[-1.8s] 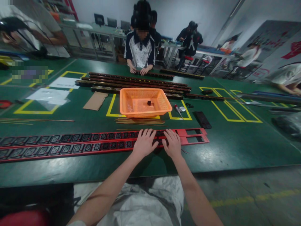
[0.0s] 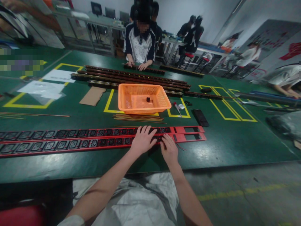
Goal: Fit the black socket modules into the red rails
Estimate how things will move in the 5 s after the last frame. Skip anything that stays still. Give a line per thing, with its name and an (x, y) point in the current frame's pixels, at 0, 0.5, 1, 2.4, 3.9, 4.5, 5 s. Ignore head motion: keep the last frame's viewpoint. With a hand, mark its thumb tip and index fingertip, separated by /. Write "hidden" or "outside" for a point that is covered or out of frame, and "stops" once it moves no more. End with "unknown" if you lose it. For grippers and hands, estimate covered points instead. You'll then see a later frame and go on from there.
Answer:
left hand: (156, 139)/(157, 130) (156, 138)/(156, 130) (156, 139)/(156, 130) (154, 139)/(154, 128) (152, 141)/(148, 127) stops
right hand: (162, 142)/(160, 138) (162, 142)/(162, 137) (162, 140)/(165, 137) (159, 143)/(157, 138) (168, 142)/(167, 136) (165, 135)/(166, 128) (164, 133)/(165, 129)

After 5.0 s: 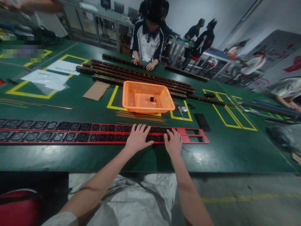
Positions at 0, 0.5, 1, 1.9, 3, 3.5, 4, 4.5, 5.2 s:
right hand: (166, 134)/(167, 130) (161, 136)/(161, 131) (161, 134)/(161, 129) (161, 143)/(164, 135) (161, 144)/(160, 137) (161, 145)/(158, 138) (161, 143)/(157, 139) (159, 141)/(157, 138) (156, 141)/(154, 133)

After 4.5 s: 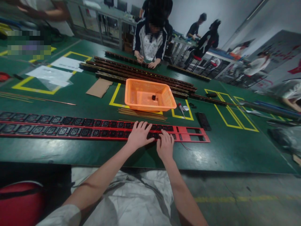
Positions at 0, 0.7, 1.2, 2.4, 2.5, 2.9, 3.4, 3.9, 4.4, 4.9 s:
right hand: (160, 139)/(158, 135) (157, 139)/(155, 131) (157, 137)/(155, 127) (158, 124)/(155, 123) (159, 124)/(156, 123) (159, 125)/(157, 124) (154, 127)/(153, 130) (153, 127)/(152, 129) (152, 129)/(152, 130) (153, 133)/(152, 128)

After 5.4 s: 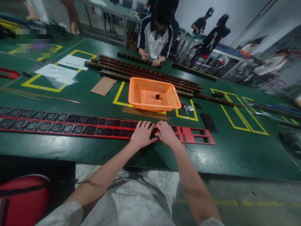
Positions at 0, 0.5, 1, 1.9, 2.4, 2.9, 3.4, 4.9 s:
left hand: (157, 138)/(155, 125) (151, 131)/(153, 125) (149, 132)/(150, 126) (147, 138)/(150, 127) (148, 138)/(150, 127) (148, 138)/(150, 127) (143, 138)/(148, 128) (142, 137)/(143, 137)
right hand: (156, 134)/(155, 129) (155, 134)/(154, 128) (153, 131)/(151, 127) (151, 137)/(147, 136) stops

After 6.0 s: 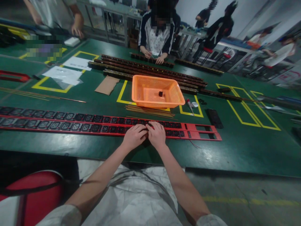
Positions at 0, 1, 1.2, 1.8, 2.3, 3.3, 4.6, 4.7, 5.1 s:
left hand: (145, 133)/(148, 133) (144, 133)/(147, 132) (144, 133)/(147, 132) (143, 133)/(145, 131) (142, 132)/(142, 132) stops

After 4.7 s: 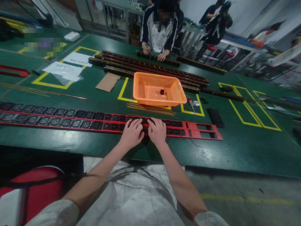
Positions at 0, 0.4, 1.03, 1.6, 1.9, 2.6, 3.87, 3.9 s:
left hand: (142, 131)/(143, 129) (142, 131)/(143, 130) (136, 134)/(141, 130) (135, 133)/(141, 129) (133, 132)/(139, 130) (131, 131)/(135, 131) (133, 129)/(136, 129) (133, 129)/(136, 129)

